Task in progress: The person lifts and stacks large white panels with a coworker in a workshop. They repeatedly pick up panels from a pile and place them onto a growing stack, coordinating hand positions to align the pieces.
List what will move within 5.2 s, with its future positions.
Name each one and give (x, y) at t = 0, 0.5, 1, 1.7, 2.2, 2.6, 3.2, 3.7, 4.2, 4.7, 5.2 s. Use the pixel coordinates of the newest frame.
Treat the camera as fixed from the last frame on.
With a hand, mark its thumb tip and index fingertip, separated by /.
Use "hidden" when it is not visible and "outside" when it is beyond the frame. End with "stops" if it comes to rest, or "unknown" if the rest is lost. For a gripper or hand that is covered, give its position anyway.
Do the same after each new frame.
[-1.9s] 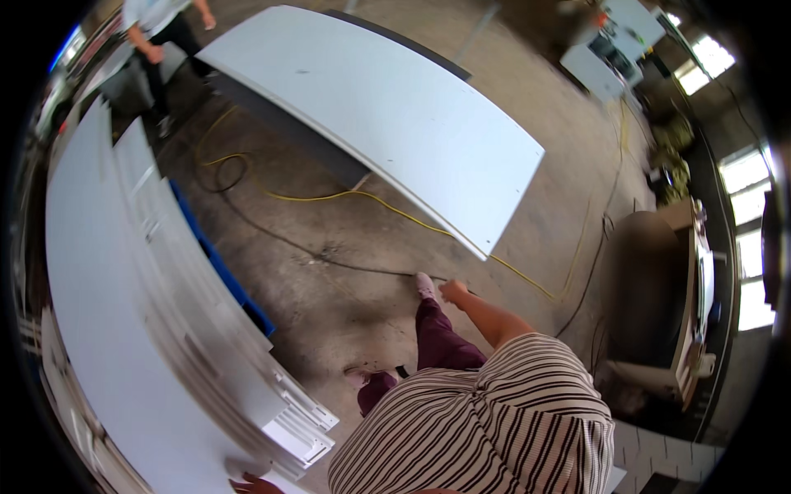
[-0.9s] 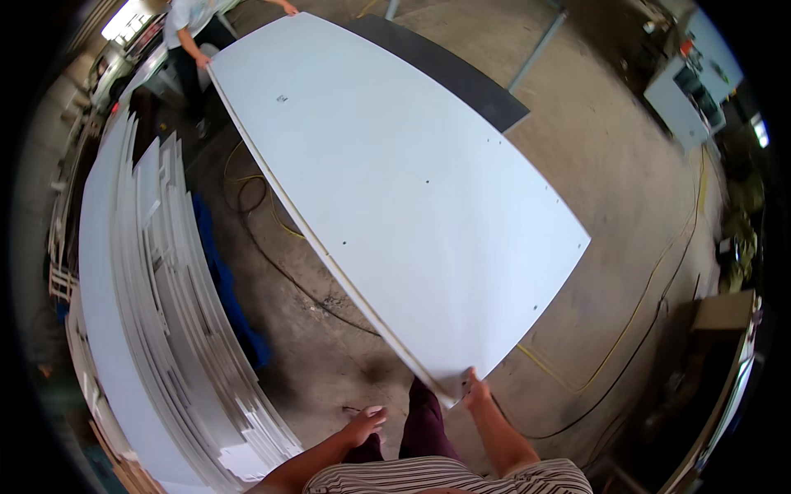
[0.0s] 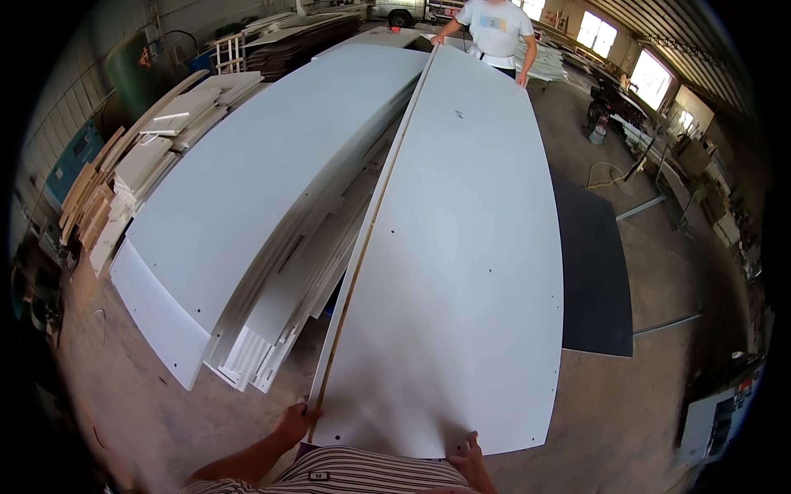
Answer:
long white panel with drilled holes: (457, 222) (323, 177) (279, 170) (272, 161) (268, 167) (267, 175) (263, 153) stops
left hand: (320, 413)/(311, 418) (147, 266)/(142, 264) (186, 310)/(175, 317) (142, 297)/(144, 307) (139, 314)/(147, 324) (140, 328)/(145, 332) (265, 271)/(260, 248) (319, 218)/(317, 197) (334, 186)/(330, 171) (337, 175)/(327, 164) (340, 179)/(329, 170)
right hand: (455, 451)/(449, 456) (231, 365)/(220, 371) (333, 350)/(343, 348) (389, 416)/(402, 417) (350, 402)/(361, 402) (380, 413)/(390, 416) (469, 361)/(474, 363) (455, 342)/(458, 348) (460, 279)/(461, 286) (489, 302)/(492, 309) (482, 296)/(485, 304)

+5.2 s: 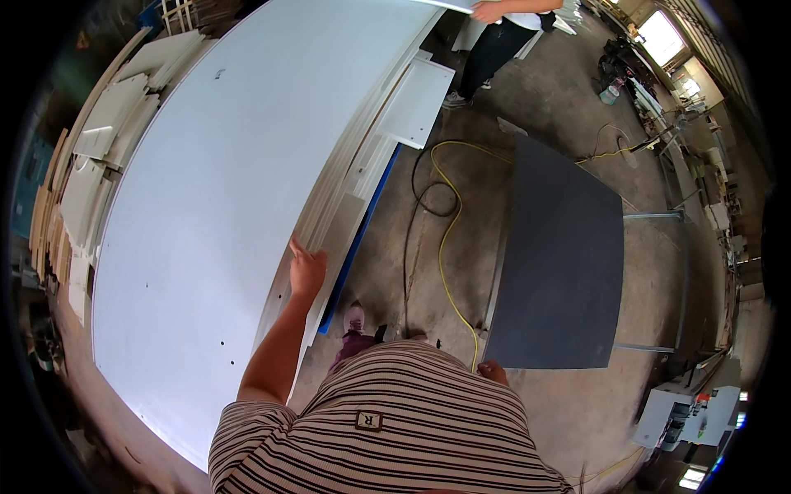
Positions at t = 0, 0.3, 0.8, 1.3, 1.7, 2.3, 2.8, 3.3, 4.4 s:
left hand: (315, 252)/(298, 234) (318, 253)/(297, 232) (328, 251)/(323, 233) (351, 291)/(350, 277) (362, 305)/(365, 288) (465, 284)/(459, 270) (481, 256)/(474, 248) (464, 171)/(460, 167) (528, 171)/(522, 169)
right hand: (481, 366)/(483, 368) (473, 363)/(475, 368) (464, 363)/(467, 364) (443, 357)/(447, 357) (444, 360)/(447, 364) (520, 326)/(516, 330) (515, 311)/(511, 313) (527, 257)/(526, 262) (552, 238)/(551, 244)

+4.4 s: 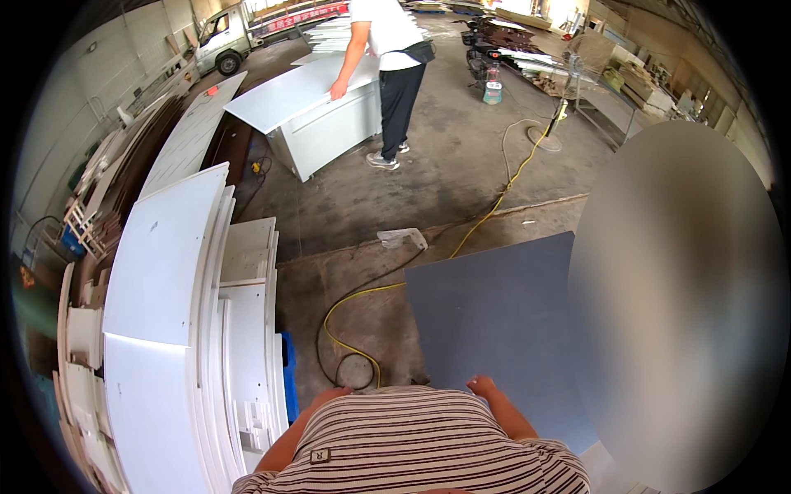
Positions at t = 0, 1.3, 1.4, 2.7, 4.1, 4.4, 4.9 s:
left hand: (352, 403)/(351, 395) (335, 405)/(336, 398) (336, 404)/(337, 397) (316, 410)/(319, 401) (282, 271)/(284, 267) (276, 219)/(280, 217) (277, 161)/(279, 163)
right hand: (465, 383)/(470, 384) (455, 396)/(460, 404) (455, 397)/(461, 405) (413, 397)/(420, 398) (306, 228)/(308, 233) (312, 205)/(316, 209) (331, 169)/(332, 176)

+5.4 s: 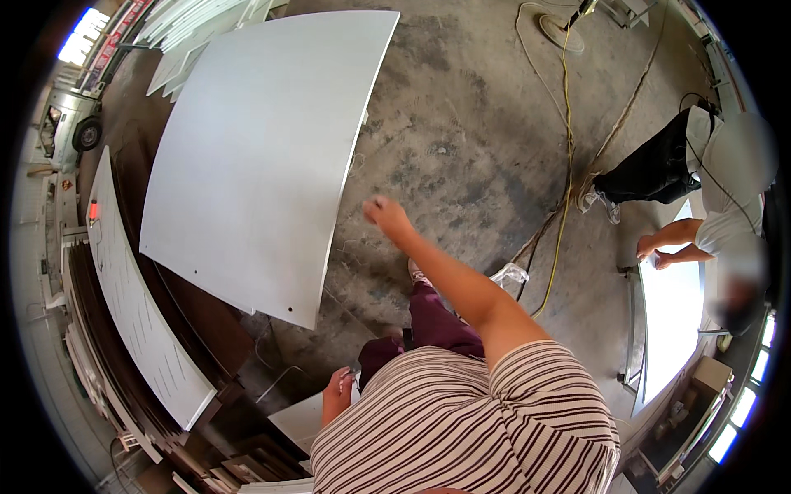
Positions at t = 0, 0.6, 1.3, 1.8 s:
shorter white panel with corner holes: (257, 154) (271, 150) (268, 138) (272, 140)
left hand: (348, 377)/(347, 370) (271, 314)/(287, 310) (270, 301)/(282, 299) (277, 300)/(290, 297)
right hand: (369, 206)/(371, 216) (356, 158)/(353, 163) (326, 204)/(333, 208) (337, 204)/(342, 209)

